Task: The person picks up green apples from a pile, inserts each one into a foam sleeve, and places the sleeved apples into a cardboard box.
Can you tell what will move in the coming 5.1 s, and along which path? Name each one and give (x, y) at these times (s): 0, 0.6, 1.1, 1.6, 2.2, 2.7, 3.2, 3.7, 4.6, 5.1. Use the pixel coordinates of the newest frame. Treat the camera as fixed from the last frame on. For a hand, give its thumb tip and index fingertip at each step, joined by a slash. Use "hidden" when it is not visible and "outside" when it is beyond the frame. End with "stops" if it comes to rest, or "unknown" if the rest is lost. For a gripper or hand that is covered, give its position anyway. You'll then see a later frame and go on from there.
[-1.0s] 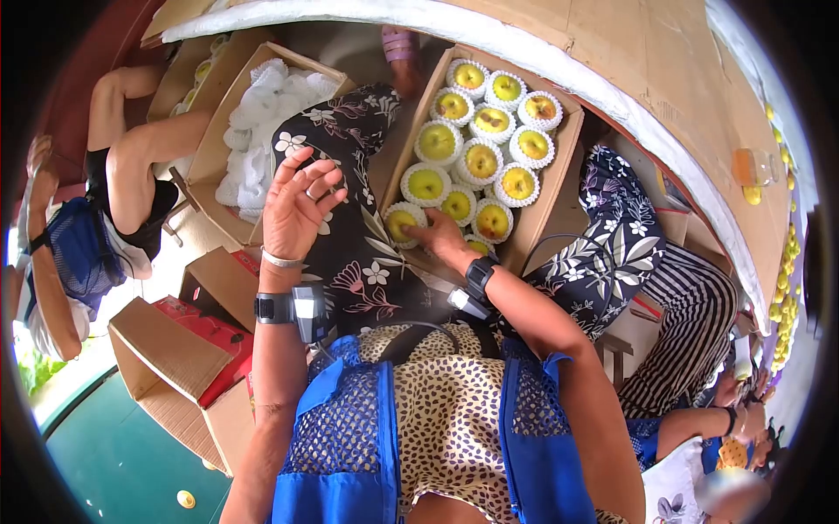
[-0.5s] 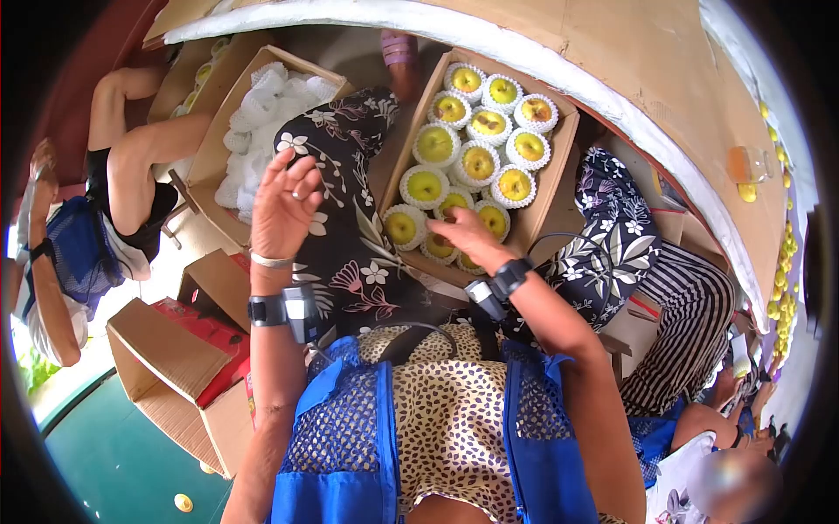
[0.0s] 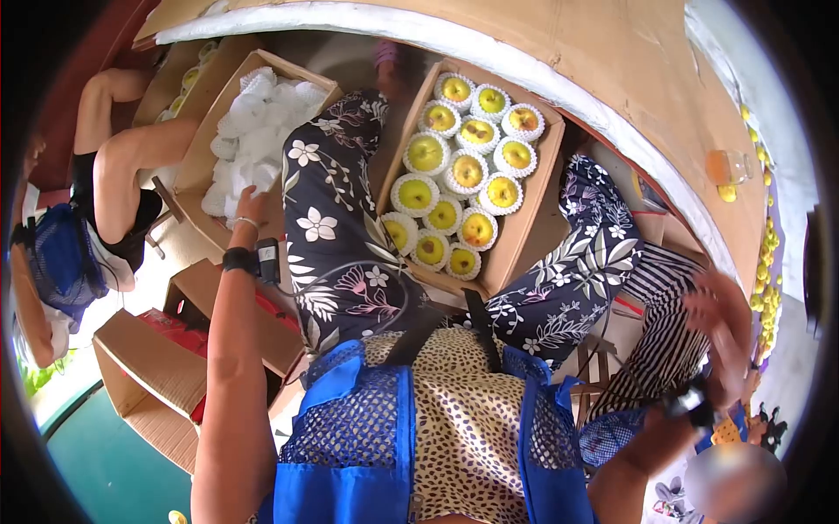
white foam net sleeve: hidden hidden (274, 148) (247, 162) (437, 189) (457, 216) (463, 182) (498, 169) (504, 168) (414, 207)
left hand: (264, 193)/(255, 188) (262, 189)/(252, 171) (275, 161)/(261, 152) (233, 163)/(242, 137) (410, 183)/(409, 144) (437, 216)/(443, 175) (392, 135)/(401, 115) (475, 203)/(475, 190) (432, 224)/(425, 156) (421, 216)/(428, 190)
right hand: (720, 328)/(712, 273) (485, 280)/(475, 254) (471, 264)/(461, 246) (393, 217)/(379, 197) (480, 195)/(461, 190) (483, 194)/(478, 193) (528, 202)/(514, 210) (532, 171)/(537, 158) (534, 186)/(523, 153) (447, 218)/(445, 174)

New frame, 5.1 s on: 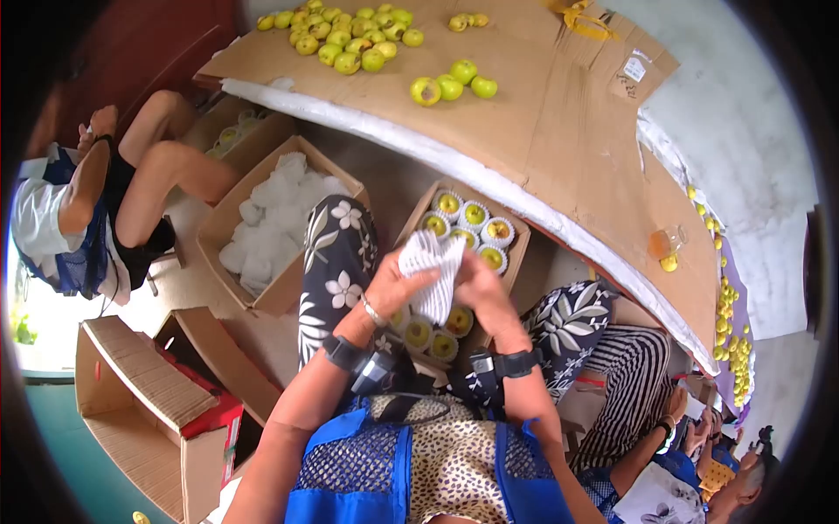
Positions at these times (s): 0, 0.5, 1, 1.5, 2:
white foam net sleeve: (431, 271) (441, 310) (434, 285) (441, 254) (443, 274)
left hand: (436, 275)/(441, 261) (454, 323)/(459, 293) (455, 292)/(454, 284) (445, 272)/(439, 266) (435, 304)/(428, 286)
right hand: (454, 276)/(450, 254) (427, 258)/(428, 238) (428, 234)/(440, 202) (446, 202)/(440, 189) (476, 251)/(462, 248)

